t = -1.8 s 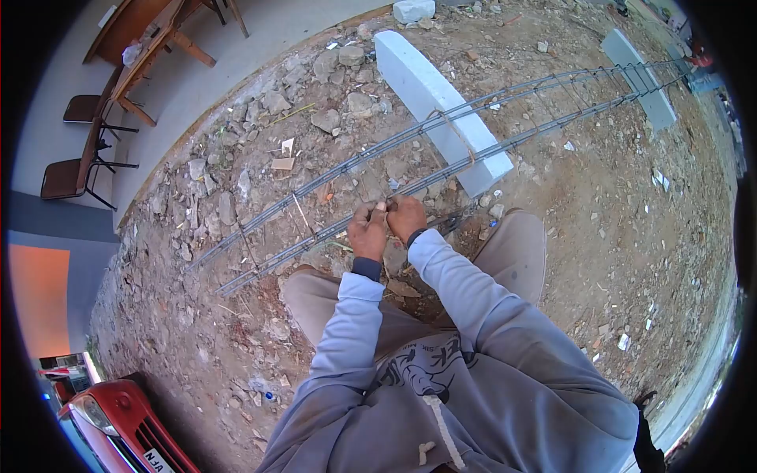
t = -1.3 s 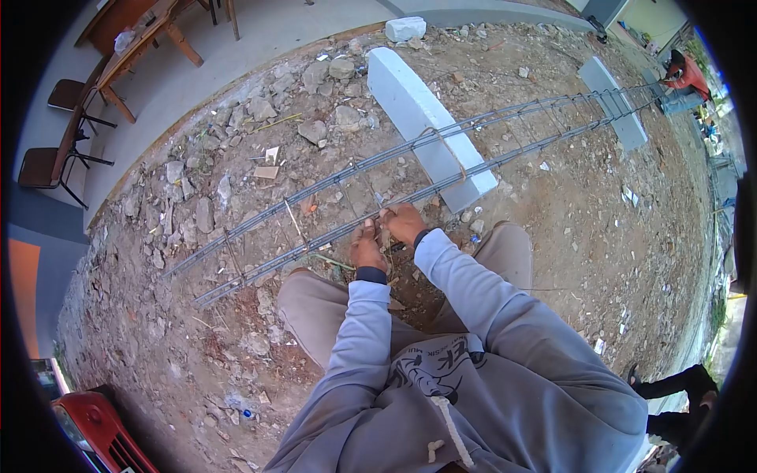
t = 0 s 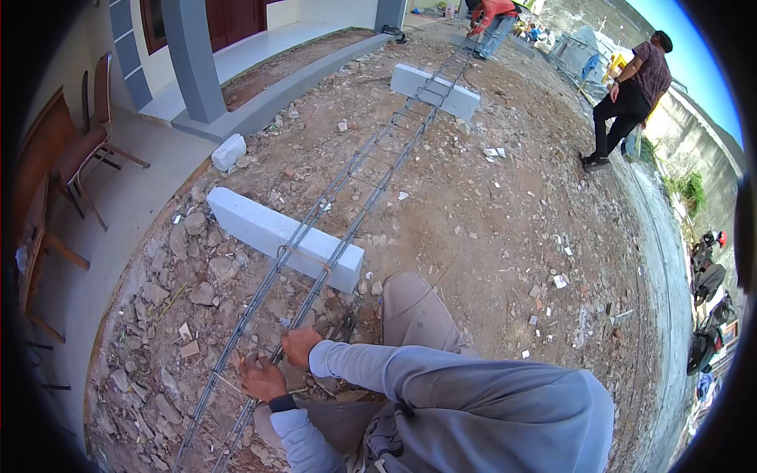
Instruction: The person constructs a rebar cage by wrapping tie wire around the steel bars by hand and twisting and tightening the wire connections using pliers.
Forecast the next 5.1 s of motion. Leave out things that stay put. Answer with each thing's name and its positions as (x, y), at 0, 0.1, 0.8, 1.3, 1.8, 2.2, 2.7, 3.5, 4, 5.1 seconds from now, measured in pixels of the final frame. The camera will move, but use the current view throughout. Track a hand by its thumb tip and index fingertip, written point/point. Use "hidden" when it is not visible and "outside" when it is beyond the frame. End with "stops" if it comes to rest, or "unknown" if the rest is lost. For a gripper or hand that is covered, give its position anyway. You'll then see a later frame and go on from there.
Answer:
thin tie wire: (274, 356) (274, 354) (275, 350) (275, 343) (273, 342) (273, 345) (273, 345) (273, 350) (286, 345) (289, 346)
left hand: (262, 355)/(256, 359) (263, 351)/(257, 355) (271, 347)/(273, 350) (274, 336)/(276, 339) (273, 335)/(274, 334) (269, 339)/(270, 334) (272, 339)/(272, 337) (276, 342)/(273, 341) (289, 358)/(280, 340) (284, 349)/(282, 342)
right hand: (291, 352)/(293, 343) (290, 353)/(291, 345) (286, 352)/(289, 345) (277, 344)/(281, 350) (285, 346)/(289, 343) (280, 341)/(286, 341) (280, 341)/(286, 341) (278, 343)/(287, 335) (294, 348)/(298, 349) (308, 357)/(317, 363)

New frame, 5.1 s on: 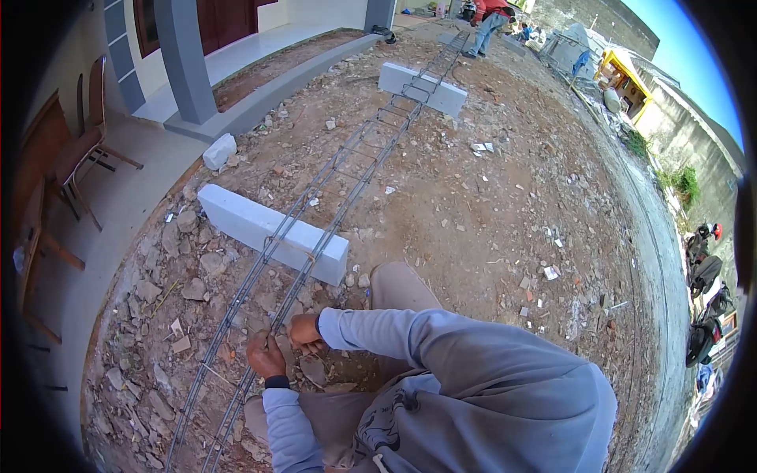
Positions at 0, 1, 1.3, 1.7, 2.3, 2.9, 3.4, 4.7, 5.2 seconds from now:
metal pliers with dark handles: hidden (333, 315) (335, 311) (342, 303) (339, 266) (310, 280) (292, 310) (307, 321) (309, 325)
left hand: (269, 337)/(267, 330) (265, 334)/(273, 325) (265, 334)/(274, 325) (268, 334)/(275, 331) (266, 328)/(278, 321) (277, 335)/(285, 326) (271, 333)/(279, 323) (275, 316)/(287, 314) (275, 317)/(288, 303)
right hand: (292, 345)/(302, 350) (326, 335)/(337, 336) (331, 330)/(341, 329) (344, 313)/(353, 316) (343, 287)/(338, 279) (313, 293)/(307, 281) (311, 309)/(276, 298) (343, 332)/(322, 304) (325, 337)/(339, 335)

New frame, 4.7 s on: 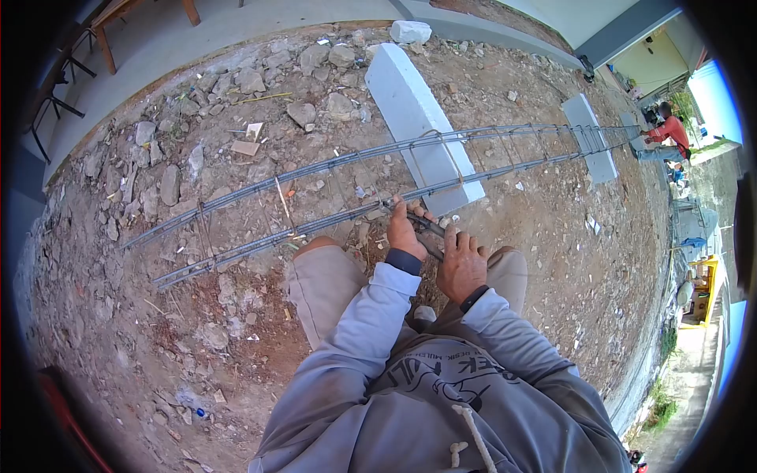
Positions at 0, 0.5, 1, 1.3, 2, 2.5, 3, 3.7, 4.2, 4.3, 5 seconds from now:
left hand: (397, 199)/(410, 208) (403, 202)/(423, 200) (400, 205)/(414, 211) (397, 205)/(416, 208) (403, 199)/(419, 215) (404, 203)/(421, 205) (405, 216)/(416, 226) (406, 205)/(422, 211) (410, 200)/(427, 204) (407, 197)/(424, 201) (401, 202)/(421, 211)
right hand: (448, 265)/(455, 228) (440, 257)/(442, 264) (450, 255)/(457, 241) (434, 253)/(441, 274) (438, 266)/(449, 262) (458, 248)/(475, 218) (431, 264)/(441, 267) (451, 249)/(458, 236) (443, 256)/(457, 264) (449, 251)/(462, 245) (451, 245)/(456, 230)

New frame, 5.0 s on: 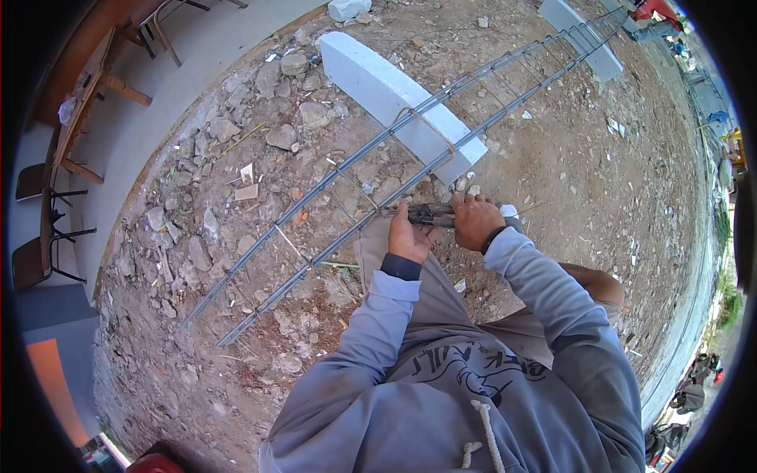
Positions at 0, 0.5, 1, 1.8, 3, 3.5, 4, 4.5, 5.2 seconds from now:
metal pliers with dark handles: (431, 215) (437, 231) (434, 220) (431, 232) (414, 245) (412, 249) (412, 251) (420, 244) (418, 220)
left hand: (397, 200)/(421, 200) (402, 202)/(420, 196) (396, 199)/(412, 202) (398, 206)/(412, 205) (387, 229)/(394, 233) (385, 229)/(385, 230) (387, 229)/(387, 229) (396, 234)/(397, 236) (361, 226)/(358, 231)
right hand: (461, 225)/(462, 206) (443, 253)/(455, 256) (462, 231)/(466, 207) (445, 254)/(455, 229) (425, 263)/(424, 261) (425, 271)/(418, 261) (422, 273)/(415, 257) (433, 267)/(424, 256) (444, 241)/(438, 217)

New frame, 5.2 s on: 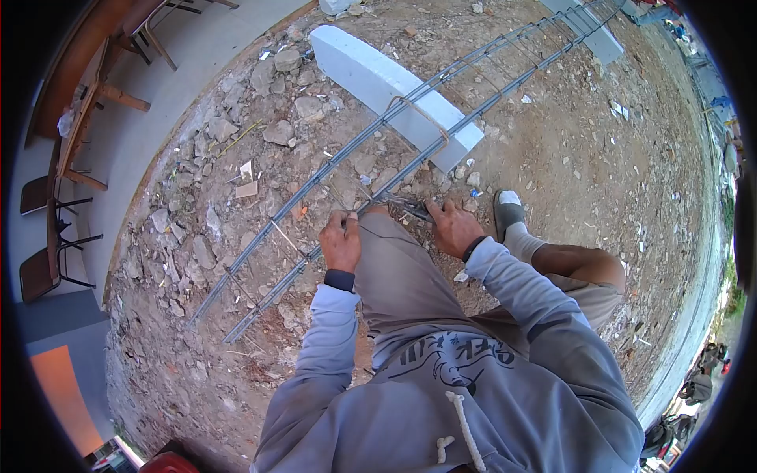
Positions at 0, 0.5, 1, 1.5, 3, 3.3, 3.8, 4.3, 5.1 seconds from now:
metal pliers with dark handles: (414, 209) (416, 220) (410, 226) (469, 182) (533, 121) stops
thin tie wire: hidden hidden hidden hidden (528, 115) (528, 84) (481, 161) (453, 138) (444, 139)
left hand: (355, 218)/(352, 223) (350, 219)/(346, 226) (350, 212)/(347, 219) (348, 212)/(346, 221) (517, 107)/(514, 109) (516, 80)/(514, 85) (468, 162)/(465, 172) (446, 122)/(436, 125) (438, 119)/(436, 132)
right hand: (441, 230)/(434, 206) (446, 225)/(438, 208) (443, 224)/(438, 208) (469, 208)/(474, 203) (542, 125)/(531, 115) (542, 86)/(534, 84) (497, 156)/(489, 157) (466, 148)/(456, 146) (444, 145)/(445, 148)

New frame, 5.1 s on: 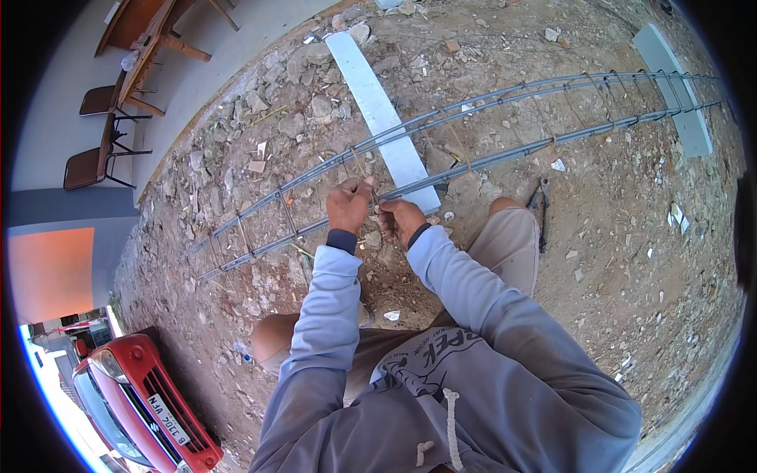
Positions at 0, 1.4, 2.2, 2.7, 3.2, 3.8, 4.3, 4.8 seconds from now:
thin tie wire: (376, 201) (373, 207) (371, 206) (360, 208) (373, 202) (377, 199) (371, 204) (364, 208)
left hand: (368, 182)/(365, 194) (364, 209)/(365, 212) (367, 203)/(368, 206) (338, 204)/(336, 204) (370, 204)/(370, 203) (370, 193)/(373, 191) (368, 206)/(364, 199) (375, 211)/(369, 206)
right hand: (381, 205)/(380, 208) (372, 202)/(390, 201) (368, 207)/(387, 204) (367, 207)/(385, 205) (371, 208)/(385, 206) (378, 201)/(390, 203) (380, 202)/(390, 202) (371, 218)/(374, 210)

